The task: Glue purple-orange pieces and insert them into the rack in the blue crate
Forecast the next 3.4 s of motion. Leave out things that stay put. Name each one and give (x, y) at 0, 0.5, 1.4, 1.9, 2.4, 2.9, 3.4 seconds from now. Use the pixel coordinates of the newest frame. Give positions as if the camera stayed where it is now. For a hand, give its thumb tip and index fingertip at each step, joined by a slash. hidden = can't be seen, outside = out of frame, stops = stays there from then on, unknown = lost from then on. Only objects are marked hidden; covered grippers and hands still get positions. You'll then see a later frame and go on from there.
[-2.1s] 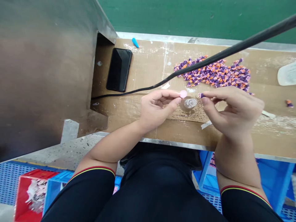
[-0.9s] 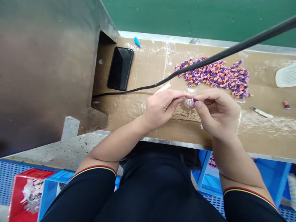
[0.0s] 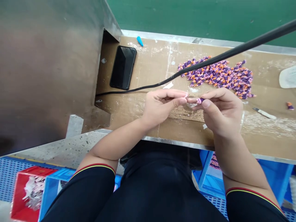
small pink disc: (186, 95) (184, 93) (187, 96) (191, 95) (191, 95) (249, 130) hidden
small purple-orange piece: (200, 101) (190, 98) (189, 98) (193, 97) (193, 97) (254, 132) (244, 128)
left hand: (190, 100)/(186, 98) (184, 93)/(185, 94) (188, 99)/(189, 98) (189, 106)/(196, 98) (189, 104)/(195, 95) (177, 96)/(186, 82) (180, 89)/(182, 84)
right hand: (200, 102)/(200, 100) (187, 101)/(188, 98) (186, 101)/(187, 103) (189, 102)/(190, 102) (187, 100)/(189, 99) (255, 129)/(250, 129) (243, 127)/(243, 126)

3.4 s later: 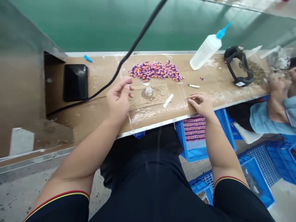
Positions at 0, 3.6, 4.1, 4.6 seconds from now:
small pink disc: hidden hidden (2, 186) (141, 89)
right hand: (188, 100)/(188, 99) (155, 73)/(152, 74) (154, 79)/(152, 82) (150, 88)/(147, 93)

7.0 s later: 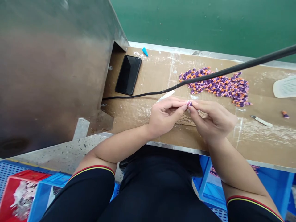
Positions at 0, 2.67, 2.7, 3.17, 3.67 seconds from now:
small pink disc: (189, 103) (185, 109) (185, 109) outside hidden
small purple-orange piece: (191, 104) (187, 111) (187, 111) outside hidden
left hand: (190, 107)/(192, 107) (185, 114)/(185, 109) (185, 114)/(186, 108) (181, 96)/(177, 99) (171, 91)/(180, 99)
right hand: (188, 108)/(187, 106) (186, 109)/(185, 113) (186, 110)/(185, 114) outside unknown

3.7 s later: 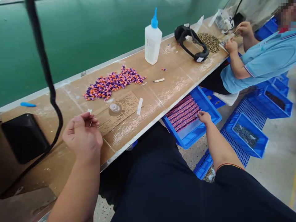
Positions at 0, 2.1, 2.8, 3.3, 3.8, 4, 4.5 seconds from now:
left hand: (78, 116)/(86, 116) (88, 111)/(92, 115) (91, 111)/(92, 115) (90, 113)/(93, 115) (90, 115)/(92, 114) (90, 114)/(92, 114) (92, 110)/(92, 115)

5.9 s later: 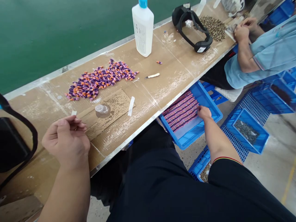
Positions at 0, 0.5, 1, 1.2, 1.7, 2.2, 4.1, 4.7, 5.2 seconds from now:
right hand: (198, 110)/(196, 109) (199, 110)/(197, 108) (198, 110)/(197, 107) (198, 110)/(197, 108) (199, 110)/(199, 106) (199, 109)/(198, 107) (199, 109)/(198, 107) (199, 112)/(198, 112) (198, 115)/(196, 115)

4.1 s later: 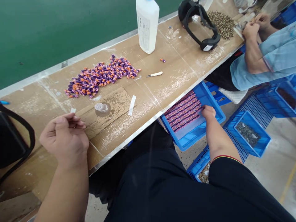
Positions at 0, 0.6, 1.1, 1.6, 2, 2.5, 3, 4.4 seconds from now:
right hand: (202, 110)/(201, 107) (201, 113)/(200, 113) (200, 116)/(198, 115) (205, 113)/(203, 113) (203, 110)/(202, 109) (204, 110)/(203, 107) (203, 113)/(202, 111) (195, 112)/(195, 112)

